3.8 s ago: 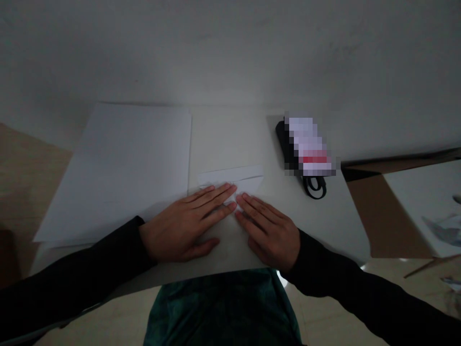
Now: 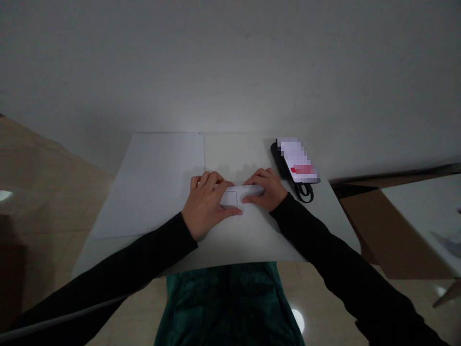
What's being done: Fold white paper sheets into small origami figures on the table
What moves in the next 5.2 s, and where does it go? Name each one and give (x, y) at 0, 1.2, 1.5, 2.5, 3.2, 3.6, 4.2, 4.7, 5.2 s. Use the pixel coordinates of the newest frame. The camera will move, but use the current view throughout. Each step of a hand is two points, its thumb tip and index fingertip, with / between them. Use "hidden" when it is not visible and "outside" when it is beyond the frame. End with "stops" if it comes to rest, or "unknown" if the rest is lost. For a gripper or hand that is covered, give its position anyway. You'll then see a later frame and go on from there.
folded white origami paper: (236, 198) (240, 202) (240, 197) (243, 211) (217, 161) (221, 167) (218, 188) (219, 186) (215, 190)
left hand: (243, 213)/(234, 186) (238, 211)/(240, 202) (236, 213)/(244, 203) (247, 232)/(236, 199) (219, 181)/(229, 181) (208, 157)/(213, 156) (210, 190)/(208, 183) (199, 177)/(203, 182) (221, 179)/(217, 188)
right hand: (241, 203)/(244, 187) (248, 209)/(240, 204) (251, 209)/(240, 205) (259, 237)/(260, 217) (254, 191)/(272, 147) (237, 166)/(239, 161) (230, 179)/(233, 173) (237, 174)/(236, 173) (233, 176)/(230, 179)

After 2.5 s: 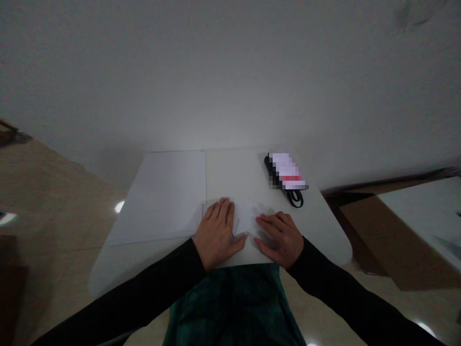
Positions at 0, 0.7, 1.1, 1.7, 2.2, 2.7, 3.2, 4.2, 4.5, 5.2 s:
folded white origami paper: (241, 217) (216, 173) (220, 179) (218, 197) (219, 195) (216, 198) (222, 193) (222, 187) (223, 174) (225, 177)
left hand: (246, 236)/(235, 207) (218, 188)/(226, 189) (209, 171)/(213, 170) (211, 198)/(209, 193) (202, 188)/(206, 192) (220, 188)/(218, 197) (225, 190)/(219, 190) (212, 184)/(214, 183) (193, 165)/(197, 168) (221, 174)/(223, 175)
right hand: (256, 240)/(256, 222) (246, 196)/(259, 160) (234, 177)/(236, 173) (228, 189)/(231, 184) (234, 184)/(234, 183) (231, 186)/(228, 188) (224, 186)/(227, 184) (231, 180)/(228, 184) (237, 171)/(238, 176) (209, 202)/(222, 180)

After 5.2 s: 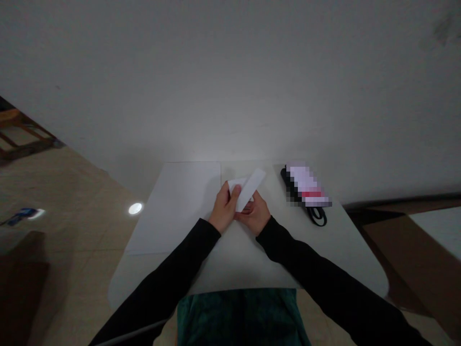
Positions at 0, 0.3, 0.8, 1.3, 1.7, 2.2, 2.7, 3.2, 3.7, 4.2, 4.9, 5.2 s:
folded white origami paper: (244, 190) (241, 183) (241, 188) (238, 185) (237, 187) (232, 184) (230, 180) (229, 182) (235, 175) (235, 186) (229, 178) (225, 182)
left hand: (241, 187)/(242, 187) (237, 189)/(235, 184) (236, 193)/(234, 194) (230, 187)/(233, 186) (224, 187)/(233, 187) (242, 197)/(239, 179) (245, 193)/(239, 179) (244, 191)/(235, 191) (239, 193)/(217, 168) (241, 194)/(220, 164) (239, 183)/(234, 191) (244, 189)/(244, 189)
right hand: (228, 216)/(241, 192) (245, 195)/(255, 176) (258, 186)/(263, 179) (254, 201)/(254, 193) (257, 194)/(251, 189) (252, 194)/(248, 190) (251, 192)/(256, 189) (246, 194)/(254, 192) (254, 189)/(259, 190) (256, 198)/(263, 202) (245, 194)/(256, 187) (247, 193)/(253, 189)

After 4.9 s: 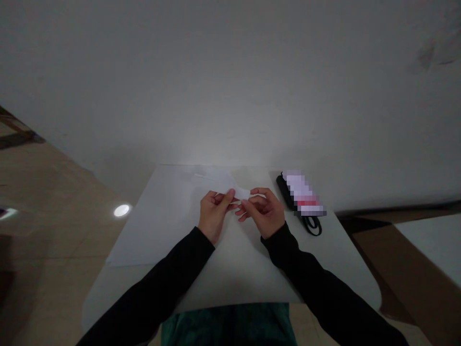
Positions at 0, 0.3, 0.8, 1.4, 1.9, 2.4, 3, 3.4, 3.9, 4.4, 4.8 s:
folded white origami paper: (225, 185) (221, 189) (220, 198) (222, 194) (227, 185) (235, 185) (236, 187) (238, 188) (240, 189) stops
left hand: (235, 191)/(229, 198) (241, 197)/(240, 196) (241, 200)/(246, 197) (243, 199)/(241, 196) (243, 201)/(235, 197) (242, 200)/(233, 198) (222, 188)/(214, 177) (221, 188)/(226, 192) (221, 188)/(214, 177) (217, 182)/(225, 179) (221, 187)/(228, 185)
right hand: (242, 202)/(252, 195) (244, 202)/(249, 197) (248, 204)/(248, 201) (244, 208)/(244, 207) (241, 204)/(243, 202) (243, 202)/(246, 204) (254, 196)/(253, 198) (262, 192)/(258, 191) (267, 190)/(262, 189) stops

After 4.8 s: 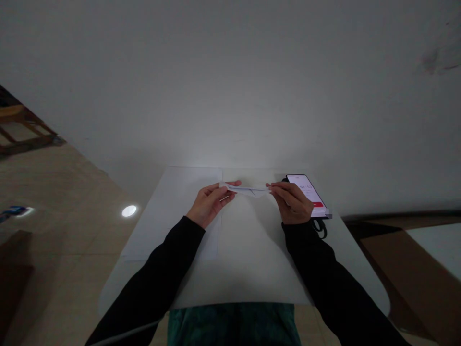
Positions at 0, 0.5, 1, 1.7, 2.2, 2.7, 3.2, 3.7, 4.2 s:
left hand: (228, 188)/(234, 186) (230, 192)/(236, 180) (230, 192)/(234, 184) (229, 187)/(220, 185) (225, 185)/(219, 174) (227, 185)/(223, 181) (227, 186)/(225, 191) (232, 199)/(231, 195) (227, 194)/(228, 194)
right hand: (273, 192)/(268, 190) (274, 193)/(267, 189) (272, 197)/(265, 191) (268, 191)/(268, 192) (260, 195)/(264, 197) (258, 199)/(259, 199) (260, 195)/(262, 197) (259, 197)/(258, 200) (254, 201)/(253, 206)

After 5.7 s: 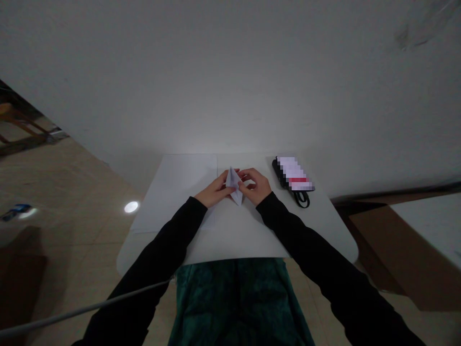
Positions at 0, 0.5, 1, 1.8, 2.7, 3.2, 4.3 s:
left hand: (238, 190)/(240, 171) (230, 184)/(237, 170) (236, 181)/(230, 164) (230, 173)/(230, 174) (240, 185)/(237, 177) (230, 171)/(235, 171) (233, 176)/(225, 182)
right hand: (238, 184)/(238, 177) (245, 180)/(241, 177) (247, 180)/(239, 177) (239, 181)/(240, 178) (238, 181)/(239, 181) (246, 172)/(248, 174) (238, 180)/(238, 189)

